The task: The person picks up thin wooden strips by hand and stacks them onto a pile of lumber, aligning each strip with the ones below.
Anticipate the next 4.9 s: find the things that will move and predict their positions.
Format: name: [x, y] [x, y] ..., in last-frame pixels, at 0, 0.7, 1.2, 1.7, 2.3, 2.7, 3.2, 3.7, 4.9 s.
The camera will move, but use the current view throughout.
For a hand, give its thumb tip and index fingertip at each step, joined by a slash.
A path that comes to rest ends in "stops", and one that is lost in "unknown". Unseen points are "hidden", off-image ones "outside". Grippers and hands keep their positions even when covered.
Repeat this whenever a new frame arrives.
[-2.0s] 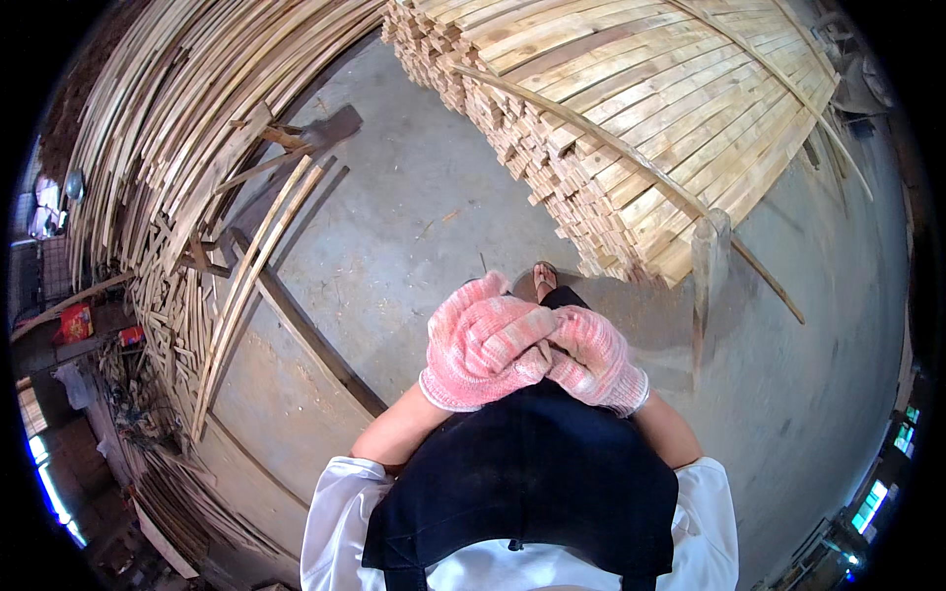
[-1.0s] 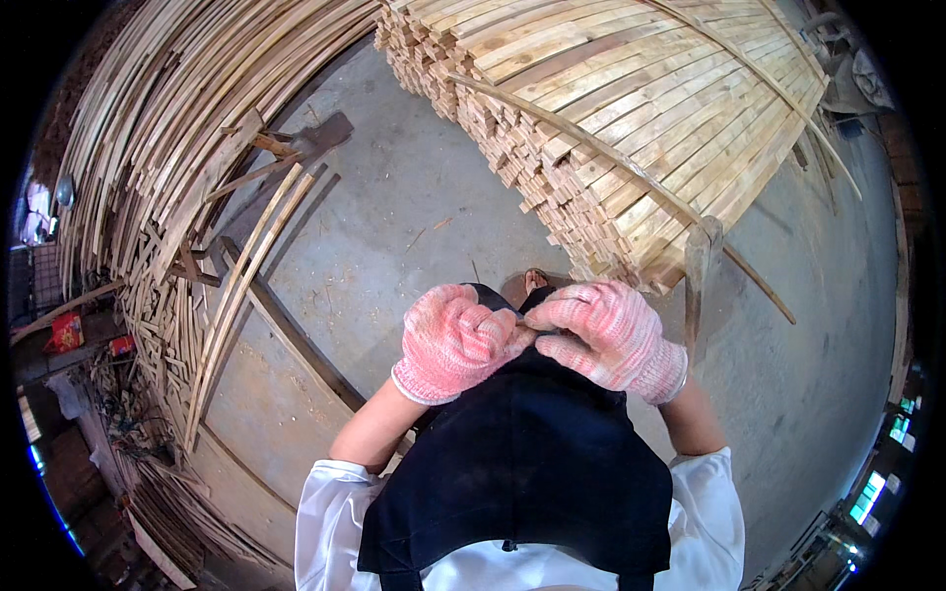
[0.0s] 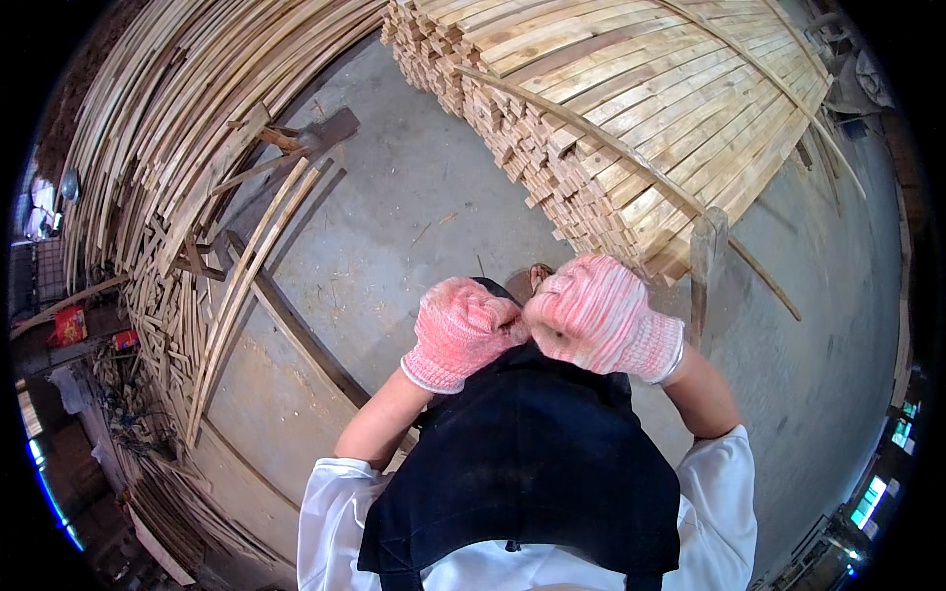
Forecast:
short brownish wooden strip: [641, 164] [641, 164] [641, 164] [641, 164] [618, 165] [615, 95] [551, 9] outside outside
left hand: [522, 332]/[504, 320] [514, 324]/[482, 323] [485, 315]/[485, 291] [431, 290]/[428, 283] [330, 213]/[334, 218] [278, 172]/[274, 182] outside outside outside
right hand: [547, 321]/[547, 313] [516, 294]/[520, 287] [492, 313]/[502, 305] [496, 204]/[485, 209] [488, 91]/[482, 100] [509, 9]/[514, 11] outside outside outside

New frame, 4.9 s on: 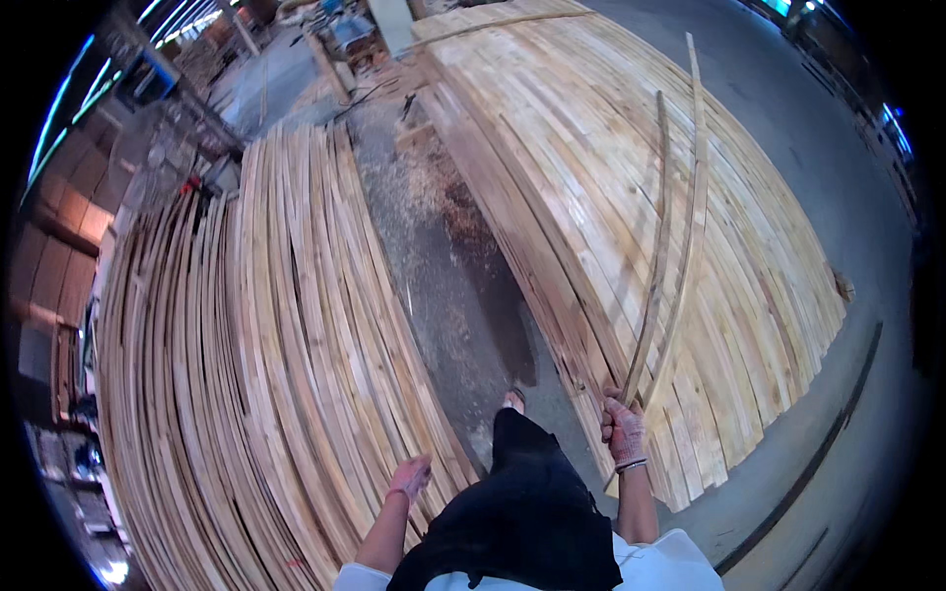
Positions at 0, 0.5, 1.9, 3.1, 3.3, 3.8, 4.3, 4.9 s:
short brownish wooden strip: [659, 251] [600, 128] [499, 44] [480, 88] [465, 79] [363, 132] [330, 96] hidden
short tan wooden strip: [495, 25] [495, 25] [504, 36] [516, 132] [508, 123] [386, 168] [336, 110] hidden
left hand: [427, 454]/[428, 467] [375, 397]/[377, 406] [408, 65]/[404, 54] [476, 138]/[477, 151] [442, 133]/[451, 139] [394, 142]/[393, 146] [329, 99]/[330, 101] [408, 121]/[408, 124]
right hand: [606, 398]/[607, 392] [552, 251]/[555, 250] [423, 110]/[425, 115] [392, 205]/[414, 206] [410, 203]/[430, 201] [431, 170]/[446, 168] [355, 94]/[369, 85] [425, 222]/[426, 233]

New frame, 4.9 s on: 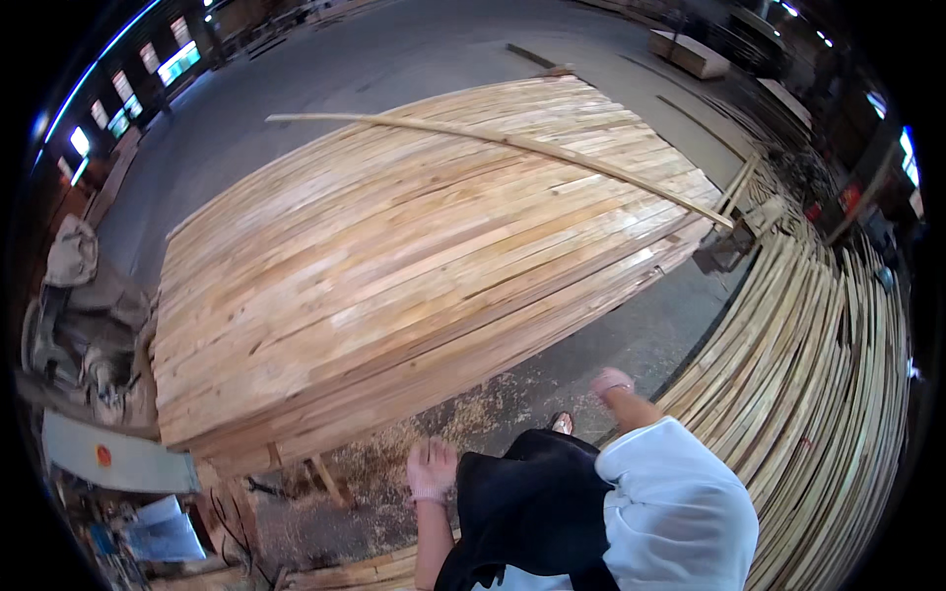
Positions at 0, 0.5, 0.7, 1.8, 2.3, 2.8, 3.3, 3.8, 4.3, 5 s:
long pale wooden strip: [510, 142] [510, 142] [510, 142] [502, 197] [481, 217] [416, 348] [439, 408] [334, 440] [335, 482] hidden
left hand: [413, 449]/[423, 447] [524, 315]/[537, 317] [558, 267]/[568, 271] [589, 179]/[592, 192] [637, 216]/[640, 220] [637, 263]/[625, 262] [597, 310]/[591, 308] [411, 404]/[416, 400] [495, 391]/[497, 380] [595, 301]/[598, 305]
right hand: [593, 390]/[595, 391] [642, 421]/[632, 418] [661, 361]/[657, 363] [727, 268]/[725, 257] [731, 299]/[724, 291] [716, 280]/[708, 277] [709, 247]/[703, 243] [629, 304]/[617, 287] [577, 360]/[559, 350] [653, 290]/[641, 295]

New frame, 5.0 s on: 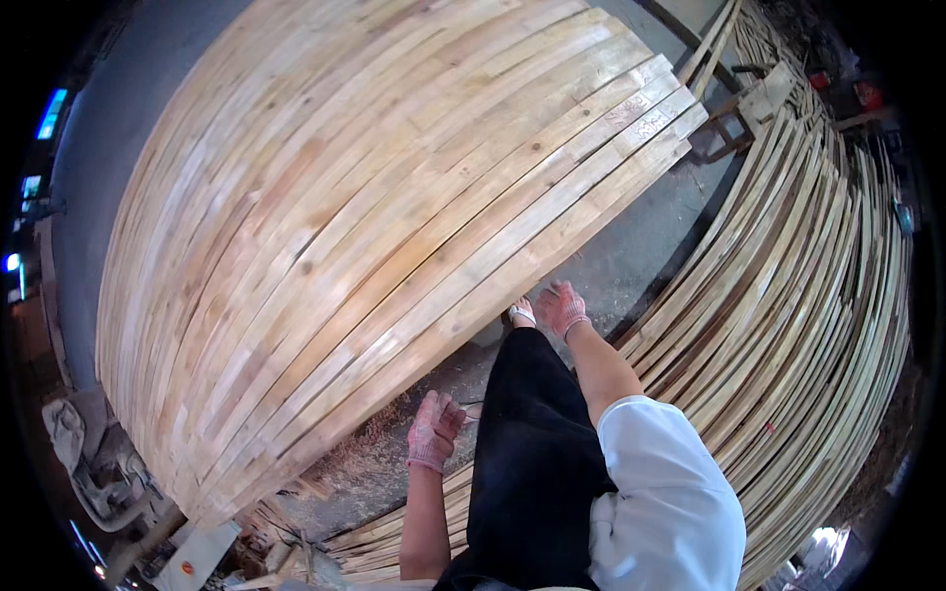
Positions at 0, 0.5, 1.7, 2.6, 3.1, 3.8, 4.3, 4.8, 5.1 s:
long planed wooden strip: hidden hidden [337, 518] outside outside outside stops
long planed wooden strip: hidden hidden hidden hidden hidden [406, 405] [402, 404] [345, 520] [358, 554]
left hand: [430, 397]/[436, 400] [418, 377]/[427, 379] [373, 431]/[375, 429] [384, 506]/[392, 490] [338, 535]/[338, 520] [377, 534]/[380, 522] [402, 516]/[410, 514] [373, 454]/[378, 444] [392, 482]/[392, 483]
right hand: [563, 279]/[547, 280] [566, 256]/[552, 250] [637, 241]/[622, 228] [443, 438]/[447, 408] [418, 493]/[421, 468] [494, 365]/[494, 340] [538, 294]/[535, 285] [602, 352]/[582, 340] [581, 344]/[556, 328]

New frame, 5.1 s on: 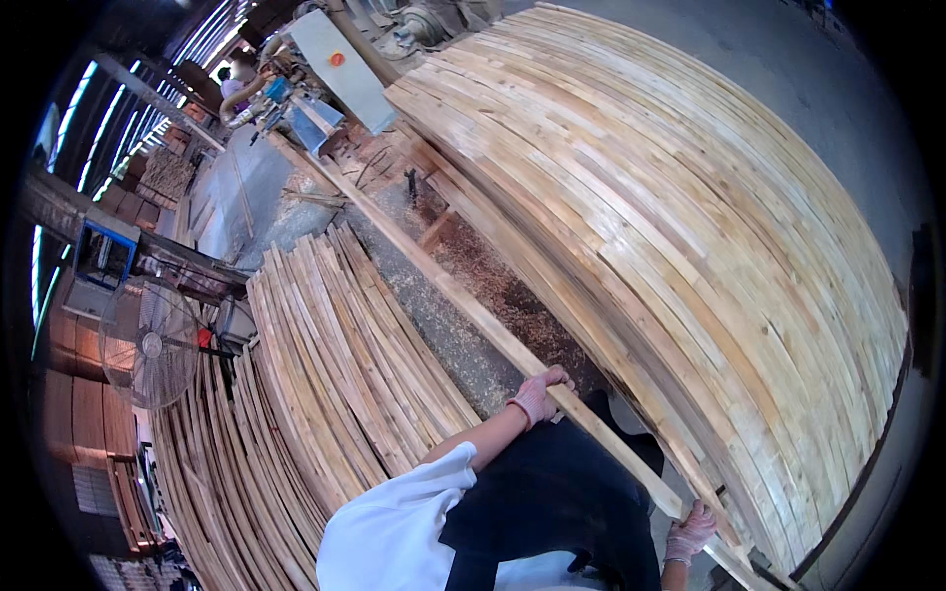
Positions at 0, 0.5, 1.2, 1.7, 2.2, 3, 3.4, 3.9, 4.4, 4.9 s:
long planed wooden strip: [495, 332] [491, 298] [465, 280] [450, 239] [405, 211] [333, 123] [333, 123] [333, 123] hidden hidden
long planed wooden strip: hidden hidden hidden hidden [644, 381] [616, 366] [565, 324] [508, 337] [516, 306] [473, 281]
left hand: [566, 375]/[563, 375] [552, 358]/[555, 358] [546, 348]/[553, 348] [531, 310]/[541, 322] [469, 274]/[479, 270] [497, 370]/[508, 382] [588, 354]/[591, 357] [565, 379]/[565, 367] [568, 363]/[573, 362] [531, 328]/[544, 324]
right hand: [675, 525]/[696, 507] [641, 461]/[660, 453] [748, 553]/[756, 542] [653, 440]/[674, 421] [585, 398]/[589, 398] [688, 485]/[692, 482] [680, 537]/[695, 526] [686, 526]/[708, 511] [633, 451]/[654, 438] [714, 512]/[719, 514]

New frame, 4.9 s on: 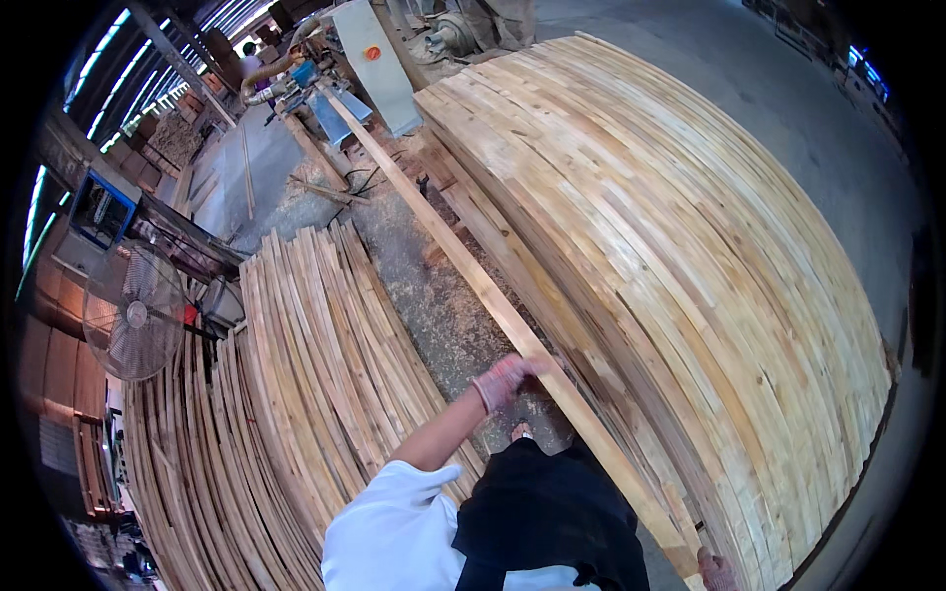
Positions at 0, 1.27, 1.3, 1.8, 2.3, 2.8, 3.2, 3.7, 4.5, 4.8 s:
long planed wooden strip: [503, 313] [667, 305] [667, 305] [667, 305] hidden hidden hidden hidden hidden hidden
long planed wooden strip: hidden [711, 503] [711, 503] [711, 503] [711, 503] [711, 503] [711, 503] [711, 503] [646, 454] [618, 435]
left hand: [545, 364]/[556, 360] [580, 549]/[603, 541] [573, 573]/[600, 567] [712, 572]/[743, 575] [739, 589]/[765, 584] [706, 586]/[739, 573] [674, 577]/[709, 565] outside/[714, 577] [468, 483]/[455, 478] [497, 486]/[487, 482]
right hand: [695, 550]/[698, 552] [638, 459]/[641, 453] [639, 458]/[642, 452] [615, 476]/[615, 463] [610, 490]/[609, 474] [625, 481]/[628, 467] [635, 475]/[638, 463] [641, 466]/[645, 456] [668, 526]/[671, 523] [667, 535]/[674, 532]

